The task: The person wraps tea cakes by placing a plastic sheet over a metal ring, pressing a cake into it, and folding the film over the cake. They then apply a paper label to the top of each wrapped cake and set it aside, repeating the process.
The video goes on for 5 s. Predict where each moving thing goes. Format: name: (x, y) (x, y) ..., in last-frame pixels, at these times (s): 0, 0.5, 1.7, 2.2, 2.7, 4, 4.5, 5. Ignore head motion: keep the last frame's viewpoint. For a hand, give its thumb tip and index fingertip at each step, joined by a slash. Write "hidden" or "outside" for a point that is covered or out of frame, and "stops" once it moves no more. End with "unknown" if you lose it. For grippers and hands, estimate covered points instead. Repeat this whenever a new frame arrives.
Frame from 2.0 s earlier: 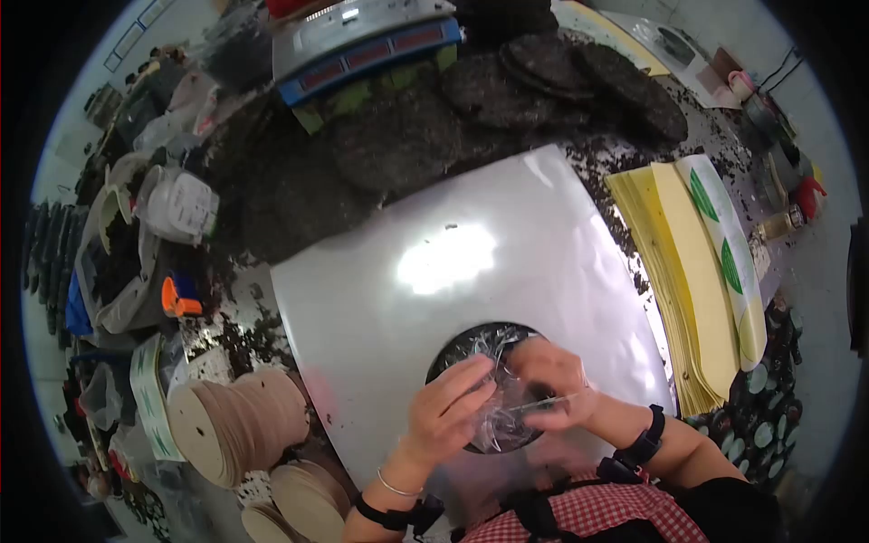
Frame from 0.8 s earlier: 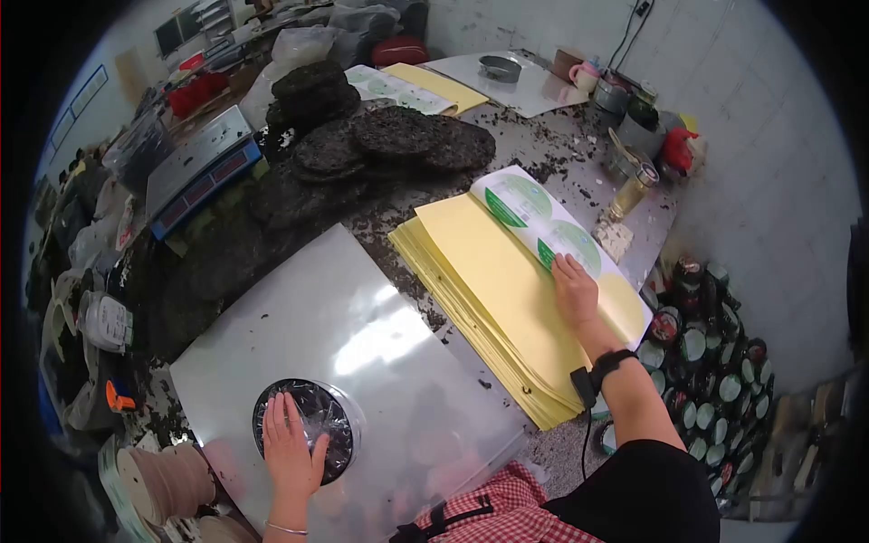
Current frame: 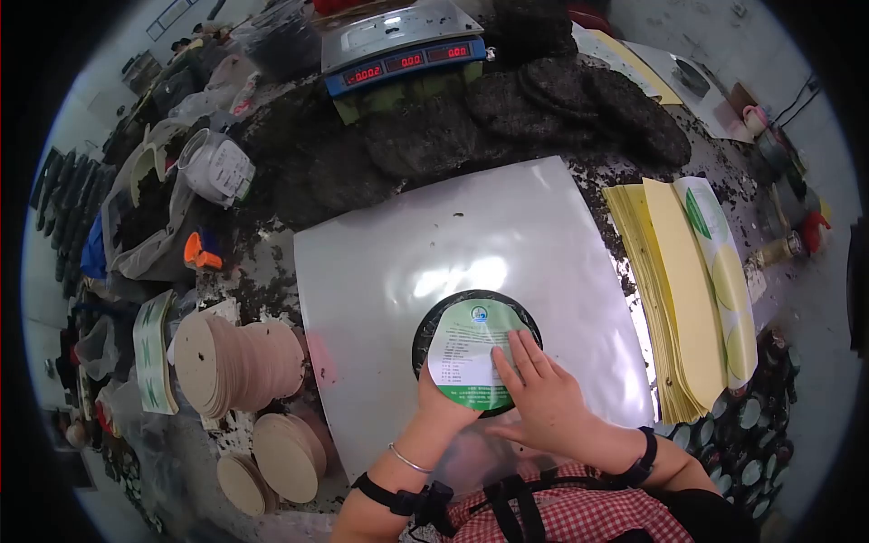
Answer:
metal ring mold: (477, 353) (477, 353) (637, 518) (748, 310) (476, 332) stops
clear plastic sheet: hidden hidden (523, 362) (523, 346) (476, 334) (466, 329) stops
dark round tea cake: (424, 136) (424, 136) (424, 136) (424, 136) (424, 136) (420, 128) (462, 314) (476, 322)
left hand: (497, 365)/(491, 332) (438, 419)/(440, 389) (644, 403)/(634, 390) (602, 373)/(593, 376) (627, 384)/(624, 392) (274, 506)/(258, 473) (390, 407)/(369, 379) (479, 365)/(448, 284)
right hand: (494, 410)/(502, 346) (437, 375)/(424, 329) (662, 514)/(643, 501) (714, 355)/(707, 340) (492, 448)/(473, 426) (445, 158)/(419, 131) (531, 366)/(482, 356) (500, 358)/(467, 280)

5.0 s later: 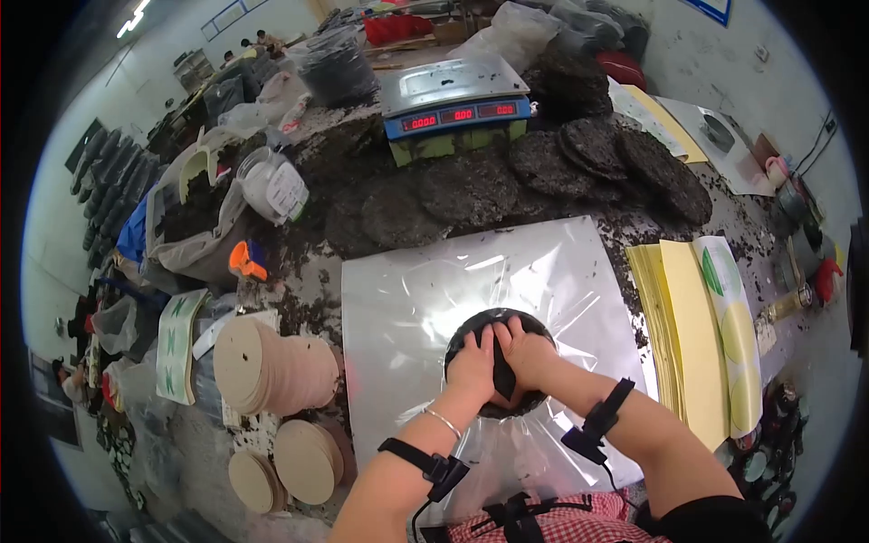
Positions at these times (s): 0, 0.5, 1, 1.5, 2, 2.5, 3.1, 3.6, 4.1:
clear plastic sheet: (492, 367) (492, 367) (492, 367) (492, 367) (492, 367) (496, 382) (483, 345) (498, 348) (472, 379)
dark round tea cake: (501, 361) (508, 385) (508, 385) hidden hidden hidden hidden hidden hidden
dark round tea cake: (467, 190) (467, 190) (504, 254) (503, 360) (498, 359) (499, 378) (502, 401) stops
left hand: (501, 399)/(481, 324) (450, 338)/(436, 298) (329, 388)/(318, 370) (527, 378)/(533, 332) (527, 390)/(515, 334) (527, 411)/(523, 355) (492, 464)/(460, 443) (506, 377)/(496, 359) (468, 409)/(433, 377)
right hand: (520, 394)/(498, 322) (499, 247)/(499, 231) (563, 340)/(540, 335) (529, 419)/(511, 400) (538, 399)/(527, 379) (617, 486)/(608, 483) (497, 444)/(502, 418) (519, 376)/(512, 342) (494, 414)/(486, 387)

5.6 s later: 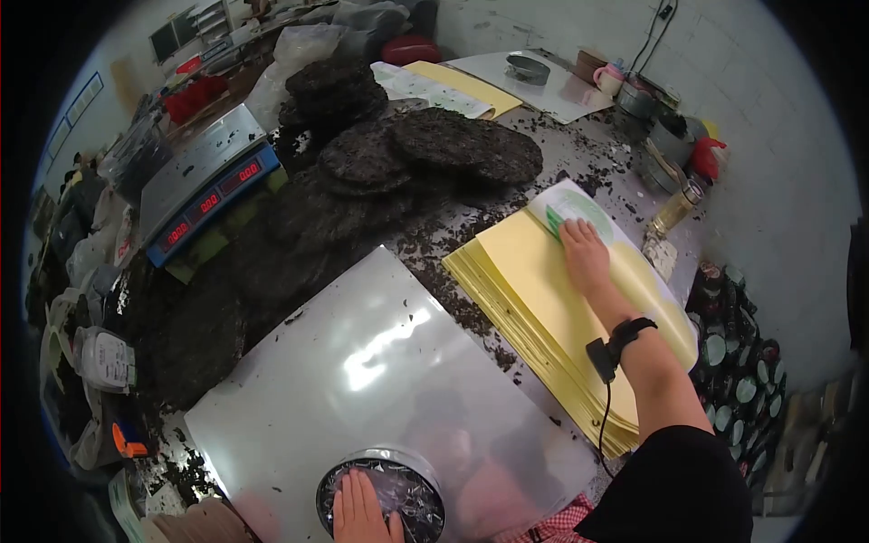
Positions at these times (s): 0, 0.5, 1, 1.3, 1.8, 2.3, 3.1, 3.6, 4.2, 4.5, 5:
metal ring mold: (382, 502) (382, 502) (382, 502) (382, 502) (382, 502) (520, 542) (665, 500) (603, 371) (359, 487) stops
round green and white label: (576, 219) (694, 189) (374, 508) (373, 523) (380, 541) outside hidden hidden hidden hidden hidden
dark round tea cake: (382, 505) (382, 505) (382, 505) (382, 505) (382, 505) (393, 542) hidden hidden hidden hidden hidden
clear plastic sheet: hidden hidden hidden hidden hidden hidden (409, 481) (393, 465) (360, 467) (362, 472) (365, 465)
left hand: (391, 509)/(360, 477) (408, 517)/(357, 480) (397, 519)/(384, 492) (397, 541)/(371, 508) outside outside (582, 460)/(562, 464) (515, 469)/(517, 479) (508, 504)/(510, 482) outside outside
right hand: (569, 246)/(564, 227) (723, 211)/(708, 210) outside/(386, 509) (364, 516)/(332, 477) outside/(328, 528) outside (673, 497)/(658, 490) (577, 451)/(559, 440) outside (513, 513)/(489, 492) (220, 400)/(200, 370)

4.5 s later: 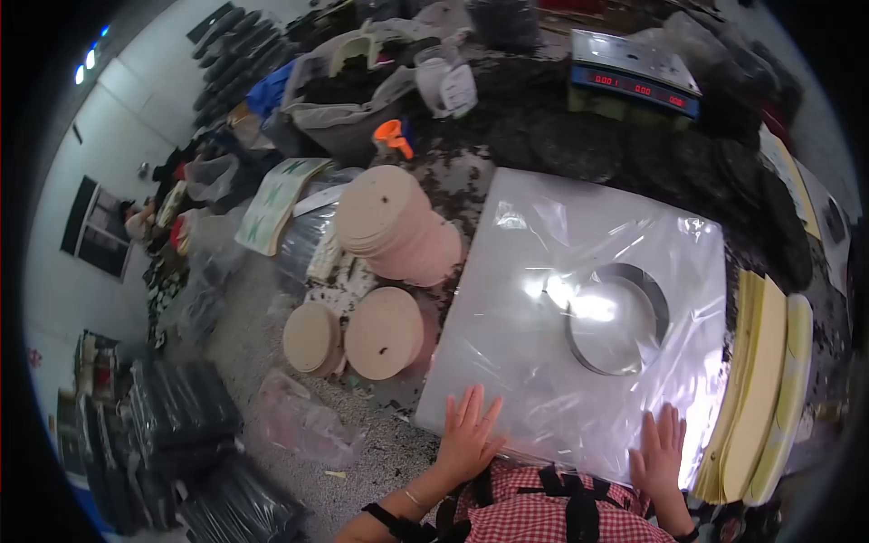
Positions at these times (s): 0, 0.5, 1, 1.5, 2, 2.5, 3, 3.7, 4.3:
brown cardboard disc: (383, 333) (382, 331) (614, 300) hidden hidden hidden hidden hidden hidden
dark round tea cake: (573, 147) (573, 147) (630, 130) (629, 318) (623, 315) (623, 301) hidden hidden hidden
dark round tea cake: hidden hidden (576, 150) (576, 150) (576, 150) (579, 151) (620, 301) (609, 313) (608, 309)
left hand: (502, 436)/(495, 402) (393, 353)/(382, 345) (600, 350)/(618, 325) (623, 323)/(605, 269) (616, 331)/(622, 269) (551, 260)/(547, 244) (561, 308)/(555, 266) (614, 341)/(638, 295) (606, 342)/(640, 294)
right hand: (634, 451)/(651, 416) (608, 180)/(610, 155) (642, 133)/(610, 104) (623, 393)/(625, 342) (625, 338)/(635, 284) (597, 177)/(578, 148) (635, 366)/(618, 335) (625, 346)/(633, 326) (720, 438)/(705, 458)

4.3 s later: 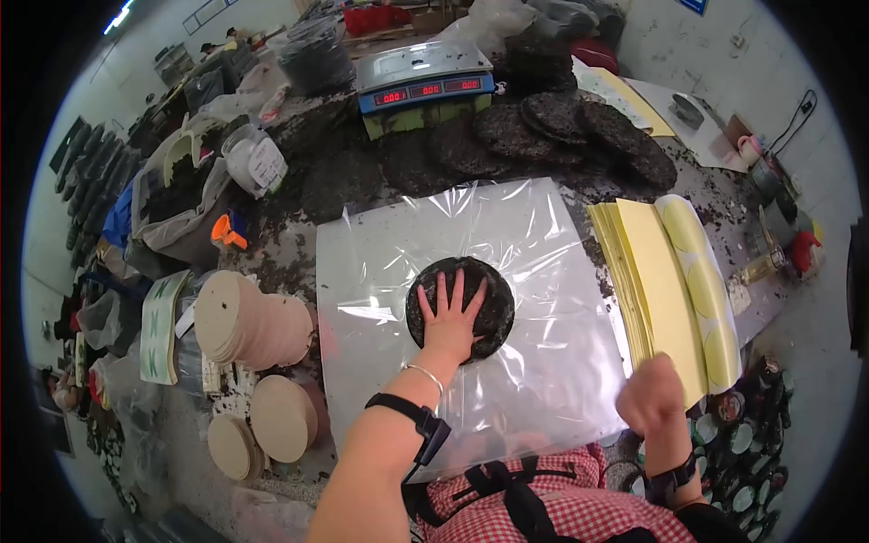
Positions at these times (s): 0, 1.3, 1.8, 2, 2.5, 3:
clear plastic sheet: (464, 323) (468, 289) (446, 296) (437, 309) (474, 339) (468, 331)
left hand: (475, 338)/(483, 282) (458, 327)/(452, 315) (475, 321)/(455, 325) (448, 385)/(420, 346) (456, 344)/(470, 320) (468, 342)/(461, 297)
right hand: (616, 380)/(610, 404) (496, 365)/(510, 331) (458, 327)/(446, 291) (452, 324)/(451, 294) (470, 333)/(481, 311) (487, 376)/(456, 339)

